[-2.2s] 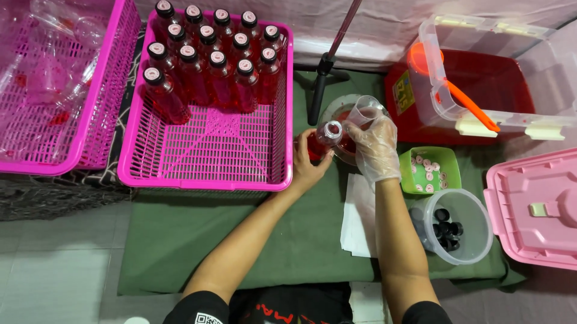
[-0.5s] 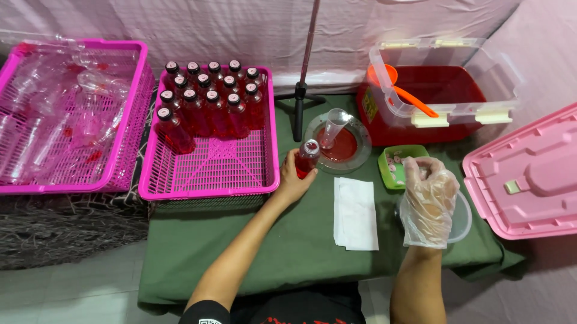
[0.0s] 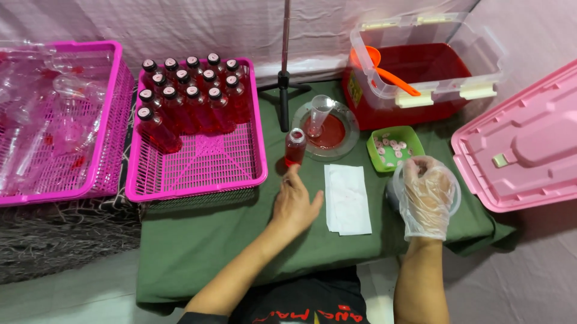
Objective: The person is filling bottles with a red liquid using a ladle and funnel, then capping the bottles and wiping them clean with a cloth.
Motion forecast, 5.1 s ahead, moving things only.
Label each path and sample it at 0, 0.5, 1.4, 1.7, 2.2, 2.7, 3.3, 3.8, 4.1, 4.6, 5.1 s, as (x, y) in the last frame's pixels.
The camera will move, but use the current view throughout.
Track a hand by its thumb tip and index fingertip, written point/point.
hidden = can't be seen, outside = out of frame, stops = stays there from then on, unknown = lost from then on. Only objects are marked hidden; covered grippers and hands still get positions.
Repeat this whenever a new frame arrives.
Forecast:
left hand: (321, 195)/(298, 164) (409, 203)/(416, 195) (431, 192)/(431, 189) (429, 189)/(430, 185) (425, 187)/(430, 185) (404, 158)/(404, 138) (310, 134)/(301, 117) (311, 134)/(304, 120) (309, 138)/(301, 124) (309, 144)/(299, 131) (313, 145)/(295, 134)
right hand: (408, 161)/(409, 165) (429, 175)/(431, 176) (440, 179)/(440, 179) (440, 179)/(440, 180) (452, 173)/(453, 174) (415, 152)/(418, 148) (296, 154)/(317, 124) (294, 150)/(311, 128) (293, 151)/(306, 135) (296, 149)/(302, 136) (296, 153)/(305, 144)

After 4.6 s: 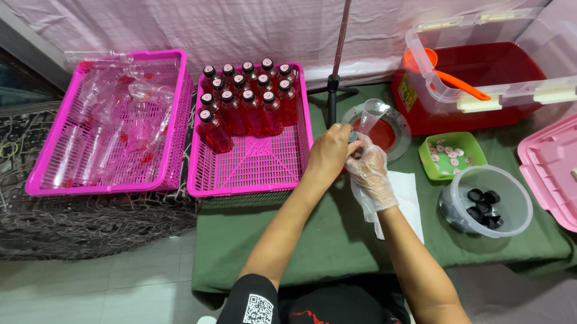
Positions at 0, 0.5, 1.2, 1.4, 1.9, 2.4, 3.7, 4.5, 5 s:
left hand: (359, 146)/(349, 132) (363, 147)/(345, 135) (358, 145)/(348, 128) (357, 144)/(349, 132) (354, 145)/(351, 132) (357, 144)/(345, 135) (363, 151)/(352, 139) (415, 170)/(426, 160) (422, 170)/(428, 169)
right hand: (344, 150)/(350, 138) (344, 154)/(352, 146) (342, 151)/(348, 139) (342, 149)/(349, 139) (342, 153)/(350, 141) (338, 152)/(346, 139) (341, 158)/(350, 141) (493, 156)/(493, 148) (488, 161)/(489, 156)

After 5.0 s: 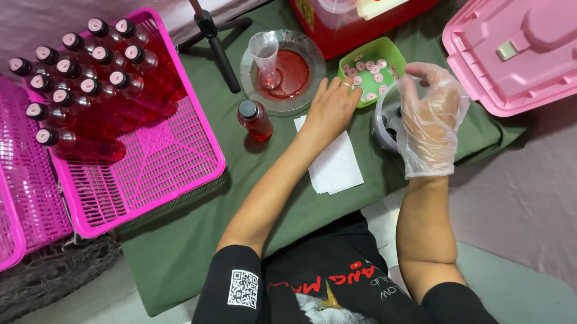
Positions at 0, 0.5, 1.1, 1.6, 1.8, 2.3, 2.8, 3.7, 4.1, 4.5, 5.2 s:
left hand: (349, 100)/(354, 97) (362, 65)/(368, 74) (354, 67)/(361, 72) (362, 61)/(366, 61) (381, 58)/(374, 56) (327, 86)/(328, 83) (205, 117)/(205, 114) (221, 110)/(223, 99) (241, 119)/(242, 109) (244, 120)/(246, 110) (243, 123)/(242, 115)
right hand: (404, 81)/(405, 73) (400, 77)/(400, 72) (408, 78)/(407, 71) (408, 76)/(406, 71) (405, 77)/(405, 71) (359, 107)/(364, 93) (257, 126)/(262, 96) (240, 135)/(243, 103) (245, 134)/(245, 106) stops

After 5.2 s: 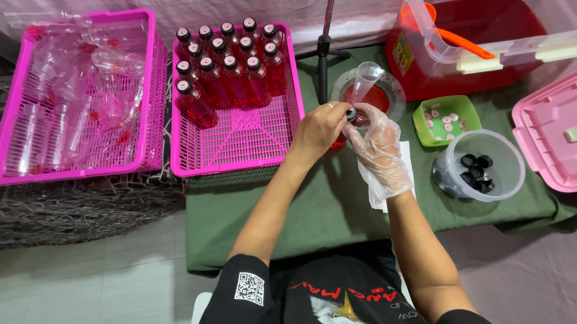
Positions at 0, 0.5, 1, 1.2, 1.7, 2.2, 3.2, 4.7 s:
right hand: (346, 126)/(354, 106) (345, 125)/(354, 106) (345, 125)/(353, 105) (345, 124)/(353, 105) (345, 124)/(354, 106) (346, 124)/(354, 107) (345, 122)/(353, 106) (350, 115)/(350, 111)

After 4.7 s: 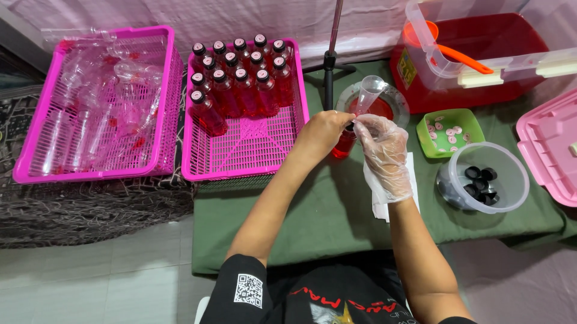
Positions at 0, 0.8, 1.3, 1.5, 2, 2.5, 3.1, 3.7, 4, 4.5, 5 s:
clear bottle of red liquid: (343, 142) (343, 142) (343, 142) (343, 142) (343, 142) (343, 142) (346, 141) (349, 137) (349, 136) (351, 137) (361, 143)
left hand: (345, 119)/(350, 126) (350, 126)/(354, 124) (350, 125)/(353, 129) (350, 125)/(352, 131) (348, 125)/(350, 129) (349, 131)/(350, 129) (348, 138)/(346, 121) (344, 149)/(345, 119) (345, 149)/(344, 121) (356, 150)/(347, 125) (374, 150)/(351, 123)
right hand: (354, 125)/(354, 121) (365, 123)/(364, 119) (364, 124)/(364, 120) (362, 124)/(362, 119) (355, 127)/(356, 117) (355, 129)/(349, 121) (352, 116)/(353, 113) (347, 110)/(350, 115) (346, 114)/(351, 115) (391, 133)/(392, 129) (400, 175)/(418, 171)

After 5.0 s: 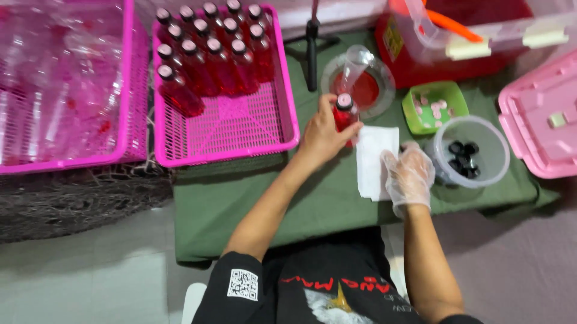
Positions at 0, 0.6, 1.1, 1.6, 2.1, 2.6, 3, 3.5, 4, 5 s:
clear bottle of red liquid: (346, 121) (339, 126) (325, 134) (321, 150) (322, 88) (327, 118) (326, 115) (330, 117) (322, 119) (326, 122)
black bottle cap: (344, 102) (337, 93) (321, 86) (320, 79) (319, 72) (315, 74) (316, 71) (318, 75) (319, 79) (324, 78)
small round pink sticker: (344, 99) (337, 90) (332, 83) (326, 75) (320, 68) hidden hidden hidden hidden hidden
white folded wiping cloth: (376, 162) (392, 143) (325, 122) (304, 121) (316, 139) (355, 130) (357, 126) (344, 108) (322, 128) (330, 105)
left hand: (359, 127)/(336, 100) (351, 118)/(335, 103) (325, 107)/(335, 105) (323, 95)/(331, 96) (319, 91)/(329, 97) (332, 94)/(329, 95) (329, 91)/(331, 96) (329, 96)/(331, 93) (327, 96)/(328, 99) (321, 95)/(326, 92)
right hand: (386, 152)/(403, 148) (393, 134)/(396, 138) (333, 135)/(345, 138) (330, 136)/(331, 115) (331, 149)/(327, 124) (356, 120)/(360, 106) (355, 125)/(363, 120) (342, 116)/(345, 99) (341, 140)/(333, 119) (341, 128)/(343, 99)

